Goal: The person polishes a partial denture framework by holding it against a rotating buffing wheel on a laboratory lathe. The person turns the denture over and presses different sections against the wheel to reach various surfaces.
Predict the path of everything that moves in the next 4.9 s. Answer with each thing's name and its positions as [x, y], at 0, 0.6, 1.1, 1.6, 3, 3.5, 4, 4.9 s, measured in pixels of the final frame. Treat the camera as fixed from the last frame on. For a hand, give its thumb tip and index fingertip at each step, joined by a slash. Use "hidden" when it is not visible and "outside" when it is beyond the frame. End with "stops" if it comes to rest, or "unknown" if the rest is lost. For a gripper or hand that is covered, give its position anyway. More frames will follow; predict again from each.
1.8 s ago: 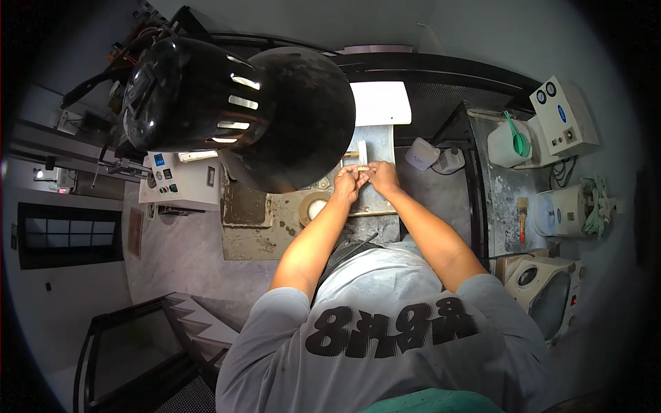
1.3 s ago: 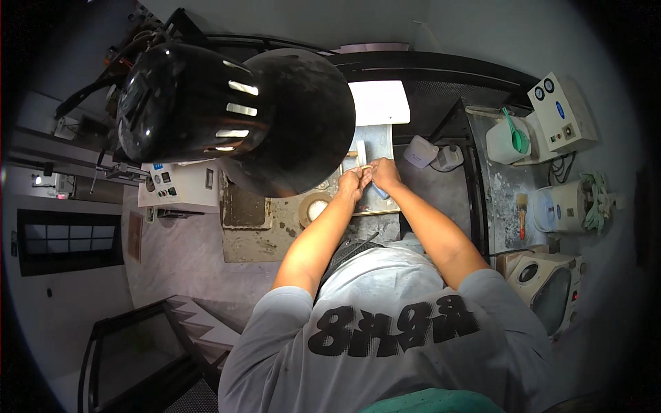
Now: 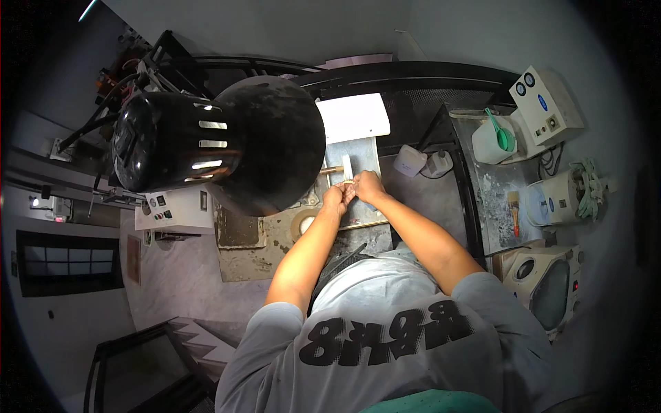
left hand: [343, 184]/[350, 181] [348, 182]/[356, 180] [337, 185]/[343, 182] [328, 178]/[330, 176] [350, 186]/[351, 177] [347, 185]/[350, 181] [349, 184]/[350, 183] [348, 183]/[351, 188]

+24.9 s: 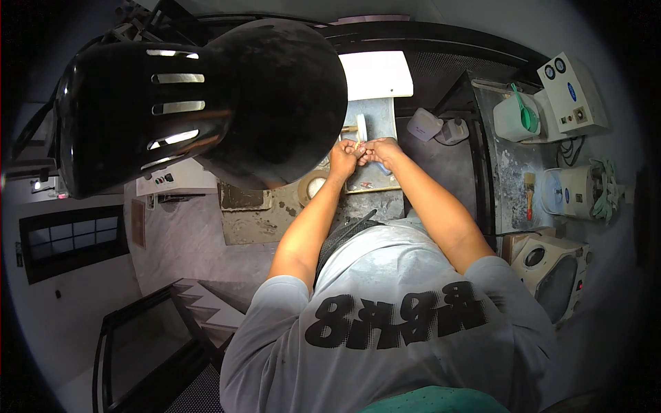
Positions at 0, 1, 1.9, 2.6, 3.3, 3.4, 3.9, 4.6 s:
small pink partial denture: [358, 147] [358, 147] [359, 147] [358, 148] [357, 148] [354, 149] [357, 172] [355, 206]
left hand: [364, 147]/[360, 146] [363, 147]/[359, 146] [365, 145]/[366, 151] [362, 146]/[358, 146] [363, 146]/[361, 147] [357, 148]/[355, 148] [358, 184]/[354, 169] [351, 213]/[349, 199]
right hand: [363, 144]/[363, 145] [362, 142]/[362, 144] [363, 143]/[362, 146] [361, 144]/[362, 145] [361, 144]/[362, 145] [356, 145]/[356, 146] [366, 176]/[363, 170] [367, 216]/[364, 209]

